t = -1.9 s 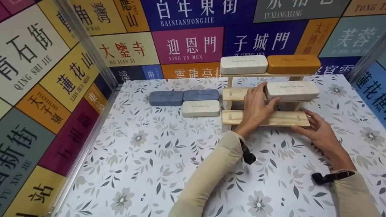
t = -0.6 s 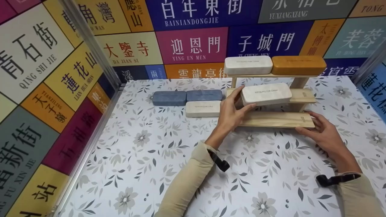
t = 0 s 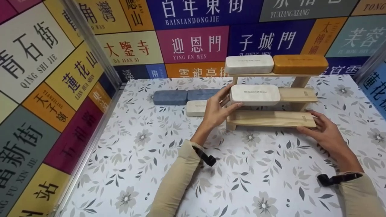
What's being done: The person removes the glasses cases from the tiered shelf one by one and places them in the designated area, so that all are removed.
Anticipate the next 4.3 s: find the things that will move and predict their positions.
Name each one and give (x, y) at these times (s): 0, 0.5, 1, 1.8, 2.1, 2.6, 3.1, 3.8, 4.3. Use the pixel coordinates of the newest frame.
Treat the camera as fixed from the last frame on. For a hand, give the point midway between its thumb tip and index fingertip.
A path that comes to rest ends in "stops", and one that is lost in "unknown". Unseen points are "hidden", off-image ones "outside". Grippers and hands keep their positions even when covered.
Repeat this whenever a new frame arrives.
off-white glasses case: (255, 95) (237, 89) (219, 86) (193, 89) (186, 93) (177, 99) (170, 103) (165, 108) (168, 109)
left hand: (241, 91) (222, 86) (204, 84) (178, 86) (171, 89) (165, 94) (158, 97) (154, 103) (160, 104)

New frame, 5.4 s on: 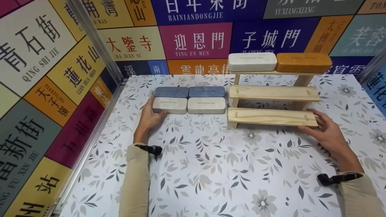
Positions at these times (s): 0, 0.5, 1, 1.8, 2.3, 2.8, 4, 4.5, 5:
white glasses case: (252, 62) (252, 62) (252, 62) (252, 62) (252, 62) (252, 62) (252, 62) (250, 65) (243, 70)
left hand: (163, 100) (164, 100) (169, 89) (192, 80) (215, 74) (232, 67) (236, 60) (236, 65) (228, 70)

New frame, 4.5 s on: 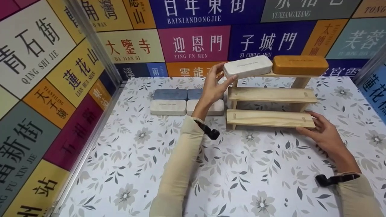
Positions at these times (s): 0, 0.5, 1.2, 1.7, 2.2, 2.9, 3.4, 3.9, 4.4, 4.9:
white glasses case: (248, 67) (241, 72) (226, 80) (218, 88) (212, 95) (206, 106) (204, 113) (205, 119) stops
left hand: (234, 67) (226, 72) (210, 80) (203, 86) (197, 92) (192, 101) (191, 107) (193, 112) (194, 117) (193, 116)

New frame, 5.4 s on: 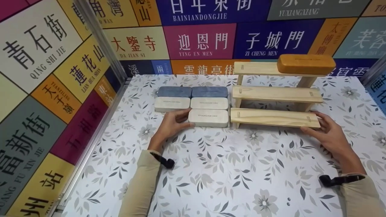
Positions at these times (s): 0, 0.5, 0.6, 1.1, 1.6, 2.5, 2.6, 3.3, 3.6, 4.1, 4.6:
left hand: (196, 113) (197, 114) (197, 114) (198, 114) (198, 114) (209, 98) (212, 97) (251, 79) (263, 72) (278, 66) (290, 64)

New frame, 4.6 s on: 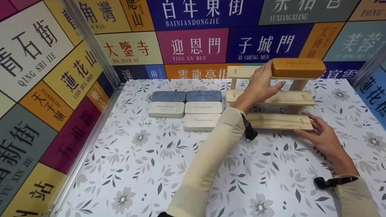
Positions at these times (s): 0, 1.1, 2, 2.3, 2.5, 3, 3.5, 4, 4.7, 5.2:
orange glasses case: (298, 68) (302, 68) (277, 71) (260, 75) (249, 80) (221, 89) (200, 95) (186, 103) (174, 112) (164, 114)
left hand: (282, 68) (285, 66) (262, 65) (244, 70) (232, 75) (206, 84) (184, 90) (170, 99) (159, 107) (150, 110)

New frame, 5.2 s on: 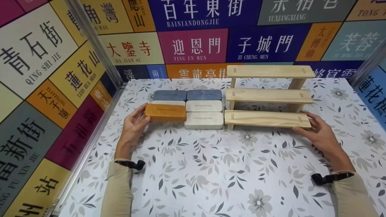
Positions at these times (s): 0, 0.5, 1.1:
orange glasses case: (165, 112) (164, 117) (165, 120)
left hand: (152, 108) (151, 112) (157, 115)

